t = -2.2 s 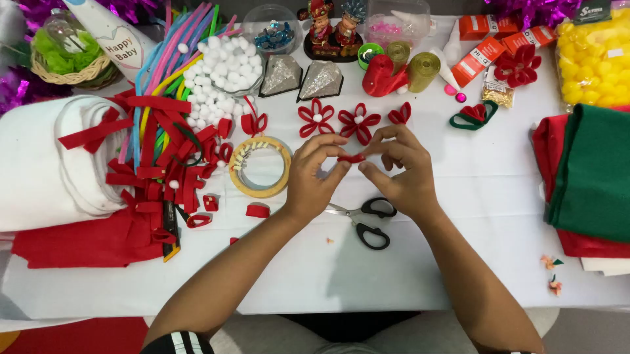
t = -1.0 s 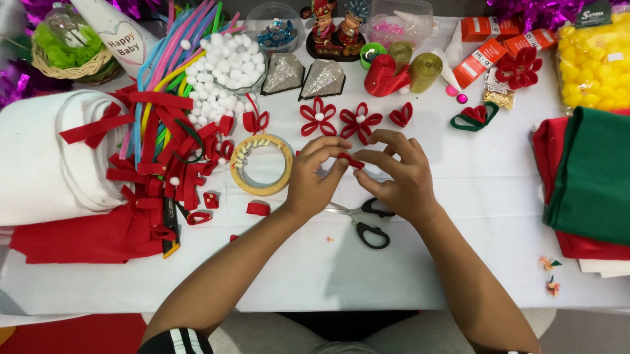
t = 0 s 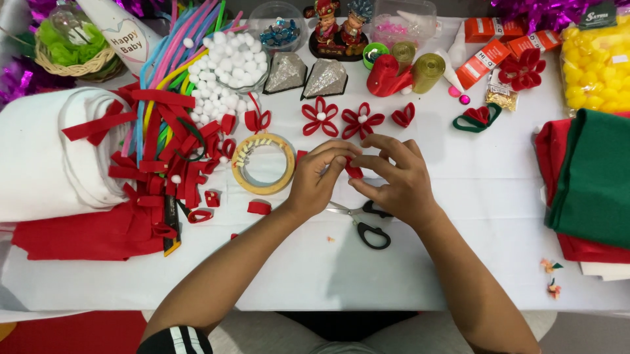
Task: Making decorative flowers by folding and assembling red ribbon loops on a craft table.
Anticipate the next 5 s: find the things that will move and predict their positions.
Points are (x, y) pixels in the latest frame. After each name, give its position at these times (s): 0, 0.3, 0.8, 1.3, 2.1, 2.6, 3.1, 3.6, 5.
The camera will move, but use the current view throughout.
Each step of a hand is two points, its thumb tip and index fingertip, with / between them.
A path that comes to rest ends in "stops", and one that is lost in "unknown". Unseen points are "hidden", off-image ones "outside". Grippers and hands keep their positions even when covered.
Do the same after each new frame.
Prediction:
red ribbon loop petal: (353, 169) (354, 169) (348, 166) (352, 161) (424, 117) (422, 118) (420, 113) (417, 120) (416, 119)
left hand: (344, 152)/(359, 160) (346, 153)/(360, 159) (341, 151)/(356, 156) (345, 157)/(346, 141) (340, 158)/(344, 147) (340, 157)/(345, 149) (341, 159)/(346, 150) stops
right hand: (349, 170)/(354, 164) (351, 167)/(358, 164) (345, 172)/(355, 172) (353, 167)/(360, 169) (434, 128)/(429, 122) (428, 123)/(422, 119) stops

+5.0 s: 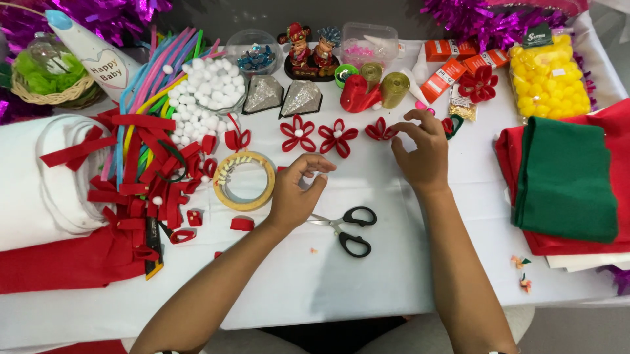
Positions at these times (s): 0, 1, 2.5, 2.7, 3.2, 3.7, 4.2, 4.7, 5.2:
right hand: (398, 137)/(395, 129) (393, 136)/(387, 132) (395, 136)/(392, 128) (399, 136)/(398, 129) (403, 139)/(401, 137) (393, 136)/(389, 134) (393, 138)/(390, 131) (372, 147)/(364, 143) (260, 191)/(255, 184)

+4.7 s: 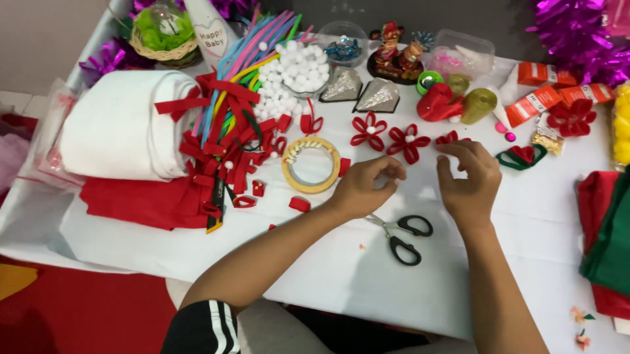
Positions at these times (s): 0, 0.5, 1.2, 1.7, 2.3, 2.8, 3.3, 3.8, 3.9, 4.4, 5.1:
red ribbon loop petal: hidden hidden hidden (375, 153) (401, 172) (405, 171) (405, 172) (436, 155) (435, 154) (436, 161) (444, 165)
left hand: (394, 184)/(402, 176) (380, 174)/(405, 164) (398, 188)/(405, 178) (397, 176)/(394, 176) (396, 171)/(397, 159) (395, 167)/(396, 157) (396, 171)/(397, 160) (395, 179)/(402, 170) (396, 181)/(404, 172) (409, 184)/(423, 164) (418, 172)/(433, 161)
right hand: (444, 157)/(437, 151) (328, 174)/(324, 167) (278, 133)/(271, 127) (379, 164)/(380, 152) (406, 179)/(408, 172) (415, 174)/(414, 168) (406, 175)/(407, 169) (442, 161)/(446, 157) (440, 161)/(446, 156) (445, 171)/(451, 164) (450, 167)/(450, 166)

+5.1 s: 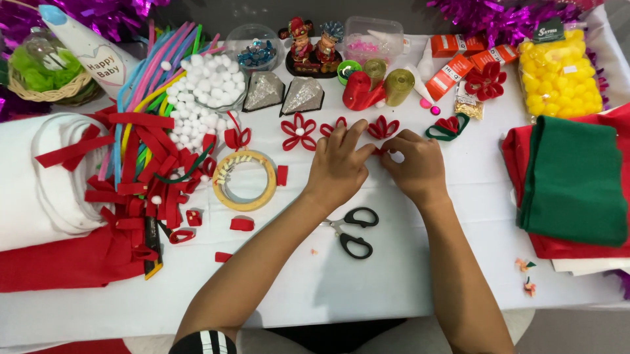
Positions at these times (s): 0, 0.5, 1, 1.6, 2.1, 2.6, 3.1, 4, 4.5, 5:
red ribbon loop petal: (378, 151) (376, 151) (375, 149) (375, 140) (376, 141) (375, 139) stops
right hand: (385, 152)/(385, 151) (382, 154)/(381, 152) (382, 150)/(386, 149) (384, 140)/(387, 141) (391, 136)/(385, 131) (394, 131)/(379, 134) (396, 133)/(382, 137) (397, 138)/(398, 136) (397, 133)/(394, 133) (396, 134)/(393, 133)

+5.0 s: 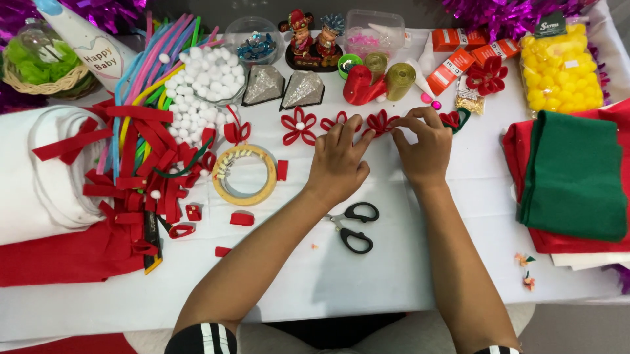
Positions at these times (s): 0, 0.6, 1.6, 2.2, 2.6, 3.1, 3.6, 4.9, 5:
left hand: (361, 165)/(370, 135) (360, 166)/(361, 133) (371, 164)/(368, 132) (367, 164)/(370, 129) (366, 162)/(370, 131) (373, 160)/(373, 131) (372, 162)/(375, 128) (361, 163)/(370, 133) (361, 164)/(369, 133)
right hand: (397, 129)/(394, 127) (396, 135)/(387, 138) (275, 159)/(265, 156) (215, 129)/(203, 134) (212, 120)/(204, 118) (252, 135)/(242, 126) (226, 126)/(222, 122) (197, 204)/(183, 190) (184, 211)/(166, 204)

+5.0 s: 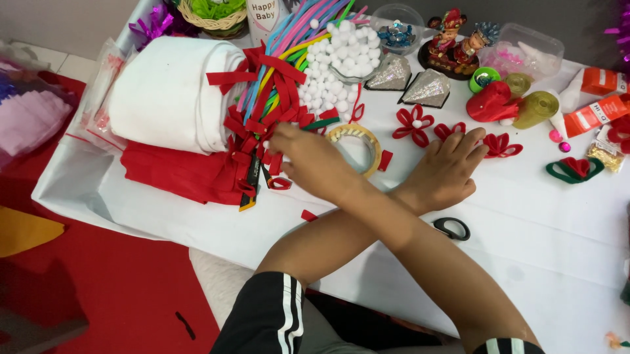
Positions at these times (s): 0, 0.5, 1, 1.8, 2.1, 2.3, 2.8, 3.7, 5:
red ribbon loop petal: hidden hidden (324, 168) (495, 167) (497, 162) stops
right hand: (287, 167)/(275, 156) (276, 173)/(247, 165) (336, 181)/(337, 161) (503, 173)/(506, 172) (504, 167)/(506, 168) (505, 165)/(506, 166) (505, 166)/(514, 159) (518, 179)/(522, 168) (500, 170)/(499, 164)

